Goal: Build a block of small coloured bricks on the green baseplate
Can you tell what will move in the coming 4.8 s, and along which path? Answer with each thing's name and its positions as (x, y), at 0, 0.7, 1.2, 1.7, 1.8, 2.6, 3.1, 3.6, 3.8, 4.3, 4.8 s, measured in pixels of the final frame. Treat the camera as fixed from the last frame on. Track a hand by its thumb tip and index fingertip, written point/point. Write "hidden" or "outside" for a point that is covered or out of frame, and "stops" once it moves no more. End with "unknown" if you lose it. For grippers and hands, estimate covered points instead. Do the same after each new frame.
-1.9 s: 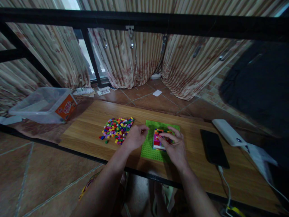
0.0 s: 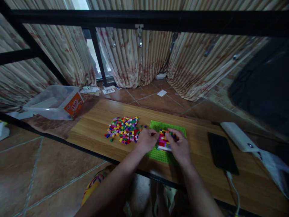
left hand: (157, 135)/(160, 139) (140, 129)/(145, 128) (154, 130)/(155, 131) (162, 133)/(163, 137) (158, 131)/(160, 135) (163, 134)/(162, 130) (163, 135)/(163, 130) (165, 134)/(162, 130) (164, 134)/(162, 131) (129, 121)/(131, 118) (134, 121)/(137, 122)
right hand: (167, 134)/(168, 130) (170, 133)/(169, 131) (175, 133)/(173, 130) (168, 138)/(166, 135) (168, 138)/(167, 136) (166, 137)/(167, 134) (166, 137)/(167, 133) (168, 134)/(168, 132) (167, 135)/(168, 133) (170, 134)/(171, 132) (171, 133)/(170, 132)

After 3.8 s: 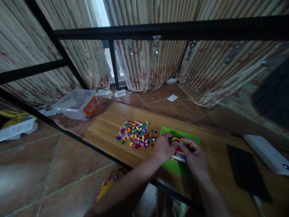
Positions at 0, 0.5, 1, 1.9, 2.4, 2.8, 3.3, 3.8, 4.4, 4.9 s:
small pale pink brick: hidden hidden hidden (179, 146) (195, 142) (184, 144) (180, 143) hidden hidden hidden
left hand: (176, 142)/(173, 138) (140, 125)/(142, 122) (145, 126)/(148, 127) (176, 143)/(180, 142) (165, 136)/(170, 135) (166, 138)/(170, 138) (166, 139)/(170, 138) (168, 141)/(172, 141) (169, 141)/(173, 139) (176, 142)/(180, 136)
right hand: (179, 143)/(180, 141) (183, 142)/(183, 141) (183, 142)/(183, 140) (180, 145)/(175, 141) (196, 144)/(191, 140) (186, 146)/(184, 144) (180, 146)/(181, 143) (179, 145)/(182, 138) (179, 147)/(183, 138) (181, 147)/(177, 140)

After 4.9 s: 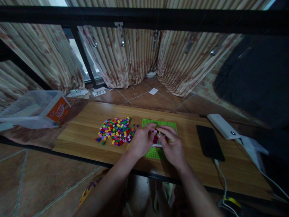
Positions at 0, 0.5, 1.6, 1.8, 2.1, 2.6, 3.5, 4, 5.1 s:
left hand: (155, 132)/(158, 126) (155, 134)/(161, 132) (159, 131)/(157, 126) (159, 132)/(157, 127) (159, 132)/(157, 126) (159, 130)/(157, 126) (161, 132)/(157, 127) (127, 123)/(129, 118) (147, 125)/(145, 118)
right hand: (159, 135)/(155, 130) (161, 136)/(156, 133) (164, 134)/(163, 133) (162, 134)/(162, 132) (161, 134)/(162, 132) (166, 131)/(166, 129) (165, 133)/(166, 129) (166, 132)/(166, 130) (164, 131)/(163, 127)

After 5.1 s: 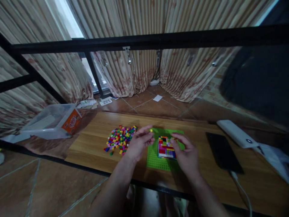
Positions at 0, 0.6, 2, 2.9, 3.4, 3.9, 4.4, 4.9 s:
small purple brick: hidden hidden (157, 133) (164, 138) (169, 141) (177, 140) (175, 144) hidden
left hand: (154, 134)/(153, 127) (172, 140)/(170, 142) (159, 136)/(159, 137) (165, 141)/(166, 142) (169, 144)/(171, 146) (166, 142)/(168, 144) (163, 140)/(165, 142) (162, 140)/(164, 142)
right hand: (173, 140)/(171, 136) (174, 142)/(170, 139) (172, 142)/(173, 143) (175, 140)/(173, 137) (173, 141)/(170, 141) (179, 141)/(176, 140) (175, 143)/(175, 144) (175, 143)/(174, 146)

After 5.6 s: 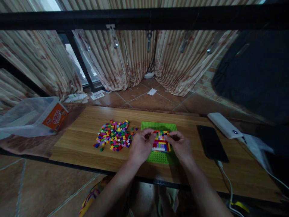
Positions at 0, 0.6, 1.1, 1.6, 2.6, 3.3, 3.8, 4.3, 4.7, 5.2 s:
small red brick: (155, 132) (161, 134) (162, 135) (164, 134) (155, 131) (156, 131) (160, 133) (164, 135) (164, 135) hidden
left hand: (155, 134)/(157, 134) (161, 137)/(162, 132) (163, 137)/(164, 132) (164, 137)/(165, 135) (155, 133)/(158, 130) (156, 134)/(159, 131) (159, 137)/(162, 132) (163, 138)/(163, 131) (164, 139)/(164, 133) (158, 135)/(161, 134)
right hand: (164, 135)/(168, 135) (166, 135)/(162, 134) (166, 135)/(161, 138) (168, 137)/(165, 136) (167, 138)/(167, 140) (166, 135)/(167, 139) (171, 132)/(170, 139) (166, 136)/(162, 136) (168, 137)/(163, 136) (171, 138)/(169, 139)

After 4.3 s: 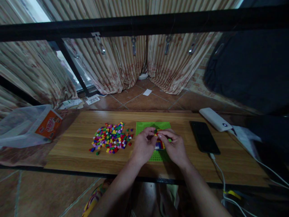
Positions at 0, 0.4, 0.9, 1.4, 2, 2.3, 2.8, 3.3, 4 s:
small yellow brick: (155, 135) (155, 135) (152, 133) (152, 132) (152, 133) (152, 133) (158, 134) (168, 134) hidden
left hand: (156, 137)/(157, 130) (157, 137)/(157, 132) (152, 135)/(155, 133) (151, 134)/(153, 133) (151, 135)/(153, 134) (151, 135)/(153, 133) (155, 135)/(159, 135) (151, 132)/(154, 131) (154, 134)/(152, 128)
right hand: (159, 135)/(155, 135) (160, 135)/(156, 135) (165, 136)/(163, 138) (162, 135)/(163, 135) (163, 133)/(162, 135) (162, 134)/(162, 135) (164, 134)/(162, 133) (169, 135)/(169, 134) (161, 138)/(163, 136)

